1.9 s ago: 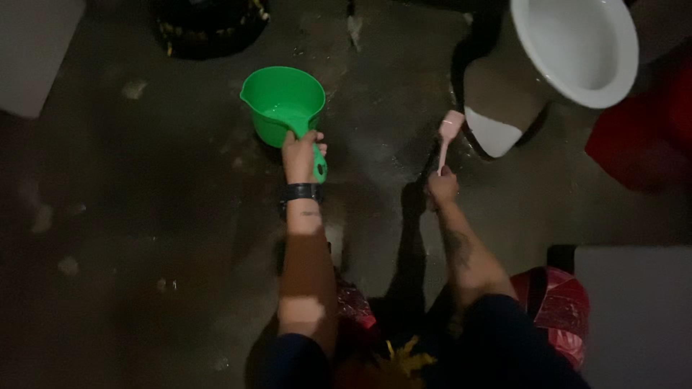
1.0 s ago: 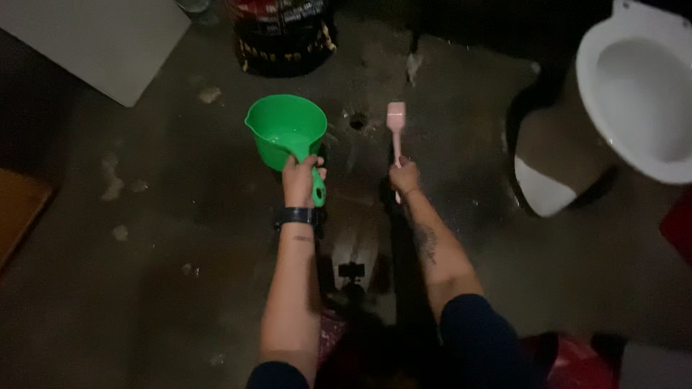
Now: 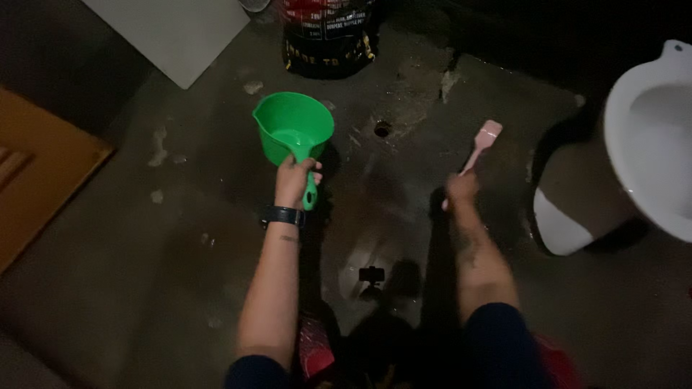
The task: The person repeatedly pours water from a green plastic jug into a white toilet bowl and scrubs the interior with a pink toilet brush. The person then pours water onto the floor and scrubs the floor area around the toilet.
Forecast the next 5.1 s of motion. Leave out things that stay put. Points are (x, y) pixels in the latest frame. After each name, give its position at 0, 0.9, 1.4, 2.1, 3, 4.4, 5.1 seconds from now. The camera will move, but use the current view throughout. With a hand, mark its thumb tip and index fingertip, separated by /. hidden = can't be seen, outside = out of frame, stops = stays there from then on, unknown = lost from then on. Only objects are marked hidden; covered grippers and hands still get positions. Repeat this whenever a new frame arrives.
green plastic jug: (294, 131) (262, 181) (230, 194) (229, 194) (219, 194) (217, 193) (223, 186)
pink toilet brush: (477, 152) (343, 223) (310, 256) (309, 259) (365, 196) (299, 259) (312, 244)
left hand: (312, 158)/(309, 150) (277, 197)/(275, 193) (246, 207)/(249, 203) (248, 203)/(249, 200) (232, 206)/(237, 203) (231, 195)/(236, 193) (234, 194)/(239, 192)
right hand: (455, 174)/(462, 165) (387, 231)/(393, 233) (340, 268)/(346, 268) (348, 262)/(356, 264) (401, 210)/(413, 219) (340, 264)/(343, 264) (348, 253)/(352, 258)

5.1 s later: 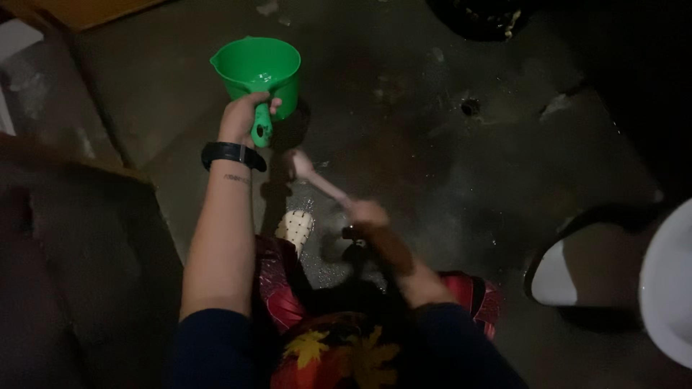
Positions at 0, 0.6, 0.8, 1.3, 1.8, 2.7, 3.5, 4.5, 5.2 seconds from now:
green plastic jug: (258, 79) (251, 80) (243, 79) (205, 69) (207, 75) (221, 66) (239, 67) (236, 73) (252, 63)
pink toilet brush: (318, 182) (350, 175) (426, 143) (265, 198) (417, 114) (438, 111) (411, 114) (310, 116) (465, 107)
left hand: (265, 93)/(271, 94) (257, 90)/(264, 90) (249, 90)/(256, 92) (230, 83)/(234, 83) (229, 90)/(233, 89) (244, 88)/(246, 86) (261, 92)/(260, 86) (262, 95)/(264, 91) (276, 95)/(277, 92)
right hand: (345, 207)/(347, 213) (378, 208)/(379, 193) (433, 172)/(437, 167) (287, 212)/(284, 199) (409, 140)/(411, 144) (431, 145)/(431, 154) (411, 154)/(414, 162) (326, 149)/(332, 157) (462, 135)/(463, 147)

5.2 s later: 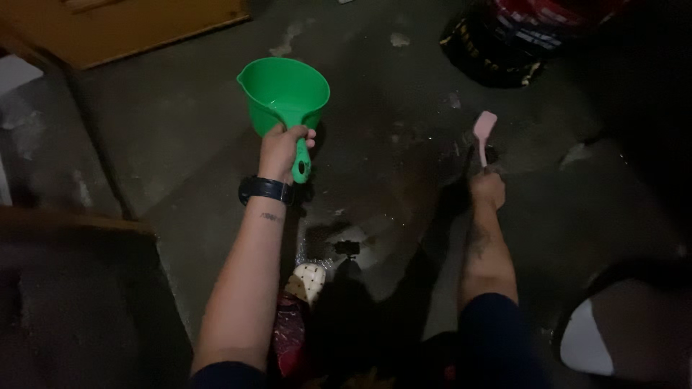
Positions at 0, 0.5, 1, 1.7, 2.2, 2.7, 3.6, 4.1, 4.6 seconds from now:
green plastic jug: (285, 99) (299, 99) (304, 111) (302, 103) (314, 106) (307, 102) (325, 113) (325, 118) (326, 112)
pink toilet brush: (482, 145) (341, 165) (382, 157) (407, 162) (438, 179) (365, 210) (485, 174) (482, 173) (483, 147)
left hand: (305, 129)/(305, 126) (314, 127)/(317, 127) (318, 137)/(321, 132) (315, 133)/(317, 131) (323, 136)/(325, 131) (317, 130)/(321, 127) (330, 143)/(331, 140) stops
right hand: (478, 172)/(479, 183) (367, 191)/(372, 198) (395, 192)/(400, 199) (418, 204)/(423, 216) (451, 211)/(453, 208) (399, 234)/(401, 240) (486, 207)/(489, 207) (484, 205)/(485, 203) (482, 178)/(486, 180)

